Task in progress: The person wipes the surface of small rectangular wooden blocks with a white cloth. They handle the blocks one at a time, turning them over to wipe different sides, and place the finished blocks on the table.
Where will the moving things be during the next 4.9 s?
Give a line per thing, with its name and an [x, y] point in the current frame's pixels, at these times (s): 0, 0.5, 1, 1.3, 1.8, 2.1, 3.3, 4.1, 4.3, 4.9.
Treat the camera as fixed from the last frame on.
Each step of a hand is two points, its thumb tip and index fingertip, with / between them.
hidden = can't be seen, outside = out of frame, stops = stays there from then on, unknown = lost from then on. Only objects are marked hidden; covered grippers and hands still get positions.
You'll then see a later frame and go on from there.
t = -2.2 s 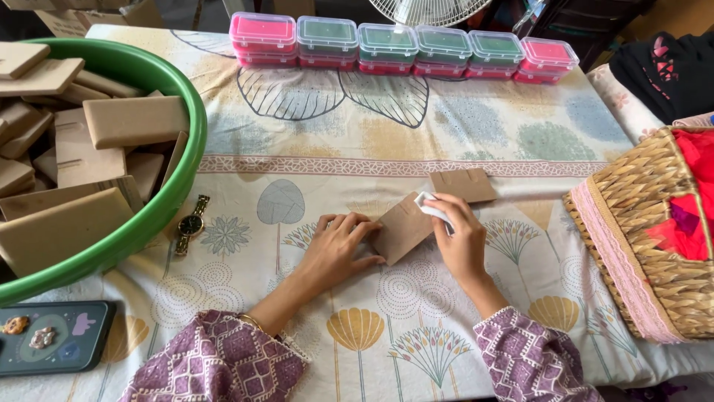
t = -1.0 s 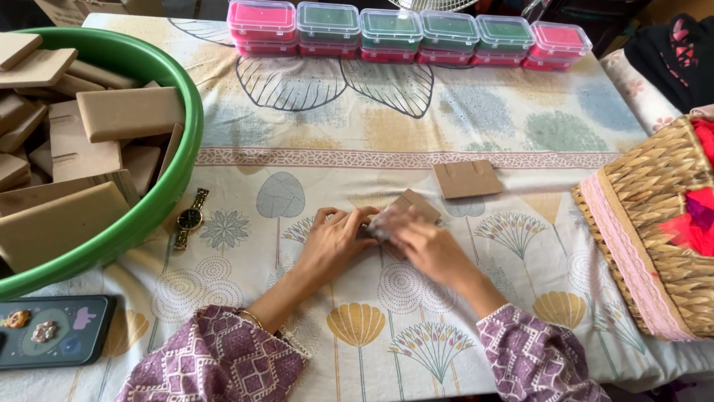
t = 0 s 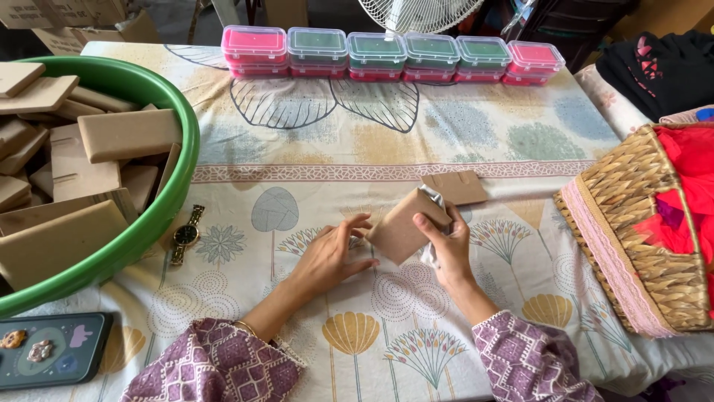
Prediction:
small brown wooden block: [406, 227] [391, 233] [382, 237] [392, 226] [398, 226] [386, 237] [403, 227] [377, 246] stops
white cloth: [432, 201] [444, 193] [381, 215] [381, 220] [419, 186] [395, 203] [439, 205] [379, 225] [380, 216] [387, 232]
left hand: [376, 265]/[367, 217] [362, 245]/[364, 228] [357, 243]/[360, 219] [357, 243]/[357, 219] [358, 240]/[360, 222] [359, 243]/[363, 213] [373, 261]/[367, 220] [379, 283]/[362, 217] [377, 280]/[364, 221] [374, 269]/[362, 234]
right hand: [414, 222]/[420, 206] [438, 207]/[437, 190] [374, 264]/[373, 210] [373, 251]/[377, 206] [425, 206]/[415, 184] [390, 226]/[381, 203] [434, 208]/[432, 195] [375, 254]/[364, 223] [379, 243]/[362, 220] [384, 256]/[374, 228]

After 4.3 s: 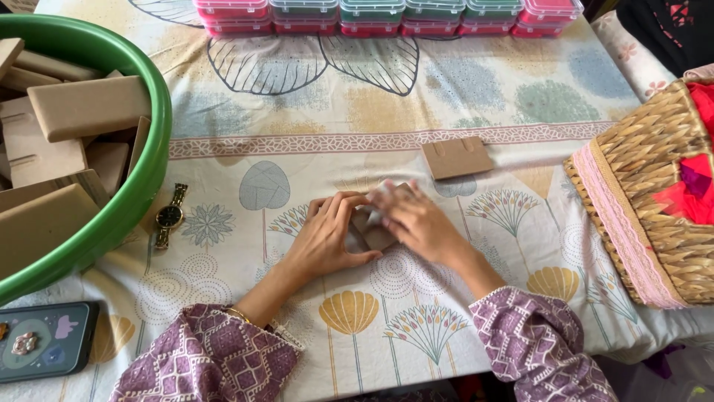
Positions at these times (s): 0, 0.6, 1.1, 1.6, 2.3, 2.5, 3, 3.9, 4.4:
small brown wooden block: [378, 227] [381, 227] [381, 214] [365, 218] [384, 219] [391, 208] [391, 207] [379, 209] [388, 217]
white cloth: [382, 194] [390, 211] [418, 208] [378, 213] [399, 194] [369, 220] [368, 216] [406, 201] [417, 187]
left hand: [380, 260]/[364, 200] [376, 250]/[363, 213] [355, 213]/[353, 197] [370, 232]/[358, 200] [375, 261]/[366, 191] [374, 258]/[364, 191] [374, 257]/[361, 197] [366, 222]/[354, 202] [362, 221]/[355, 204]
right hand: [381, 223]/[363, 199] [386, 236]/[376, 207] [398, 223]/[409, 200] [385, 223]/[376, 207] [407, 206]/[395, 192] [379, 241]/[364, 230] [380, 235]/[363, 224] [411, 213]/[398, 189] [406, 200]/[413, 174]

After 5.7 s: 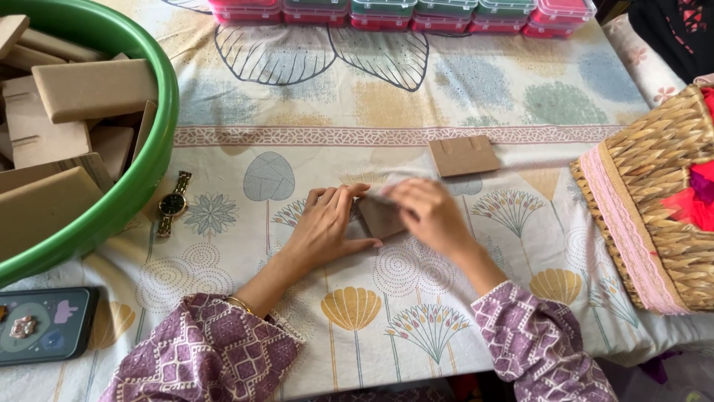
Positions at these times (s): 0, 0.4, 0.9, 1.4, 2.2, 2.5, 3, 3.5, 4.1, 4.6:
small brown wooden block: [385, 217] [399, 201] [399, 199] [393, 198] [386, 206] [382, 203] [392, 208] [377, 216] stops
white cloth: [392, 188] [370, 215] [371, 216] [384, 216] [393, 207] [408, 200] [426, 185] [373, 198] [393, 188] [391, 190]
left hand: [380, 249]/[364, 188] [378, 247]/[363, 190] [379, 246]/[364, 192] [378, 247]/[364, 191] [377, 239]/[358, 191] [373, 220]/[356, 195] [359, 203]/[352, 209] [376, 230]/[358, 181] [381, 247]/[361, 191] [381, 250]/[362, 197]
right hand: [397, 208]/[387, 199] [385, 229]/[374, 226] [388, 229]/[378, 223] [395, 227]/[391, 225] [401, 215]/[394, 212] [411, 210]/[396, 189] [409, 204]/[417, 171] [387, 216]/[378, 203] [400, 206]/[387, 194] [400, 207]/[388, 196]

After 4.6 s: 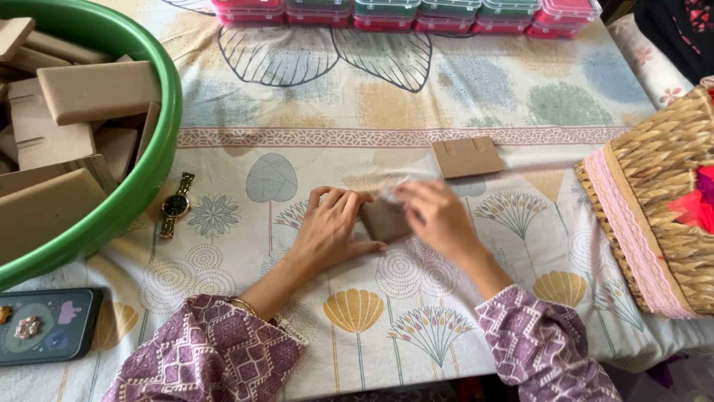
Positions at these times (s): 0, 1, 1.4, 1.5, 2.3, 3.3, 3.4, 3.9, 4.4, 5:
small brown wooden block: [387, 219] [389, 214] [391, 210] [391, 212] [406, 206] [402, 207] [385, 223] [402, 207] [393, 218] [391, 218]
white cloth: [396, 193] [408, 204] [391, 215] [419, 193] [376, 214] [377, 221] [384, 215] [378, 223] [412, 197] [406, 204]
right hand: [404, 210]/[393, 199] [409, 216]/[404, 208] [401, 223]/[397, 219] [419, 205]/[415, 199] [382, 235]/[366, 227] [385, 240]/[374, 236] [394, 225]/[383, 222] [384, 243]/[374, 237] [413, 211]/[404, 203] [412, 218]/[404, 212]

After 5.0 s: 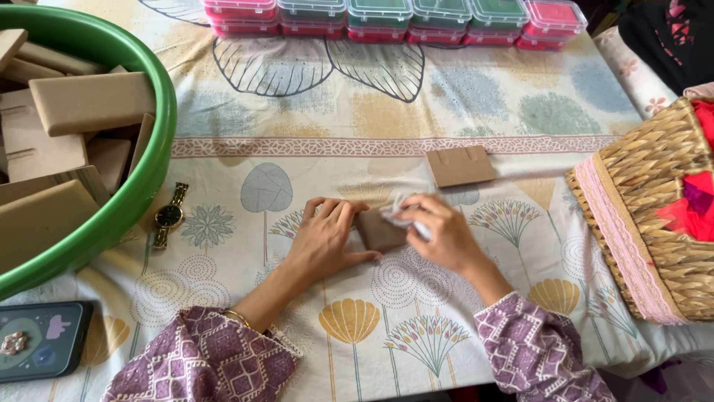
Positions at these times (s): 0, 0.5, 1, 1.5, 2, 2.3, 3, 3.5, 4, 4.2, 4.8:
small brown wooden block: [386, 228] [387, 225] [388, 227] [392, 225] [399, 226] [403, 230] [386, 226] [383, 230] [382, 229] [386, 222] [387, 223]
white cloth: [400, 213] [404, 205] [400, 204] [406, 196] [427, 200] [433, 188] [400, 213] [391, 214] [398, 211] [389, 225] [415, 209]
right hand: [407, 228]/[399, 221] [404, 217]/[399, 204] [408, 217]/[394, 201] [415, 207]/[404, 190] [418, 206]/[413, 192] [443, 186]/[438, 173] [405, 225]/[397, 217] [399, 228]/[383, 213] [404, 224]/[393, 218] [389, 237]/[380, 235] [410, 221]/[398, 214]

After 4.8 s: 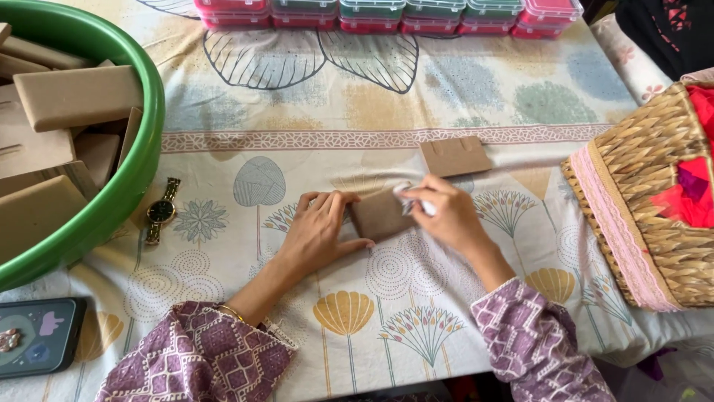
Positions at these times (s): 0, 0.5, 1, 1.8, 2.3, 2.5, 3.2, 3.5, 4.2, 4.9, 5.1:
small brown wooden block: [383, 213] [382, 216] [384, 203] [404, 213] [391, 220] [389, 221] [392, 222] [399, 212] [389, 218] [400, 224] [407, 225]
white cloth: [411, 199] [391, 190] [415, 178] [375, 233] [400, 229] [401, 220] [423, 195] [374, 235] [393, 231] [395, 239] [374, 201]
left hand: [373, 250]/[353, 199] [374, 249]/[355, 199] [357, 226]/[362, 210] [379, 259]/[363, 207] [376, 252]/[365, 206] [376, 252]/[366, 206] [375, 250]/[366, 205] [373, 252]/[363, 203] [371, 250]/[363, 204] [391, 245]/[385, 201] [356, 191]/[351, 165]
right hand: [406, 211]/[394, 204] [401, 202]/[382, 196] [431, 188]/[420, 173] [384, 234]/[376, 229] [402, 231]/[401, 229] [399, 232]/[396, 228] [415, 205]/[414, 195] [376, 237]/[373, 231] [386, 241]/[383, 237] [400, 222]/[400, 202] [411, 204]/[407, 184]

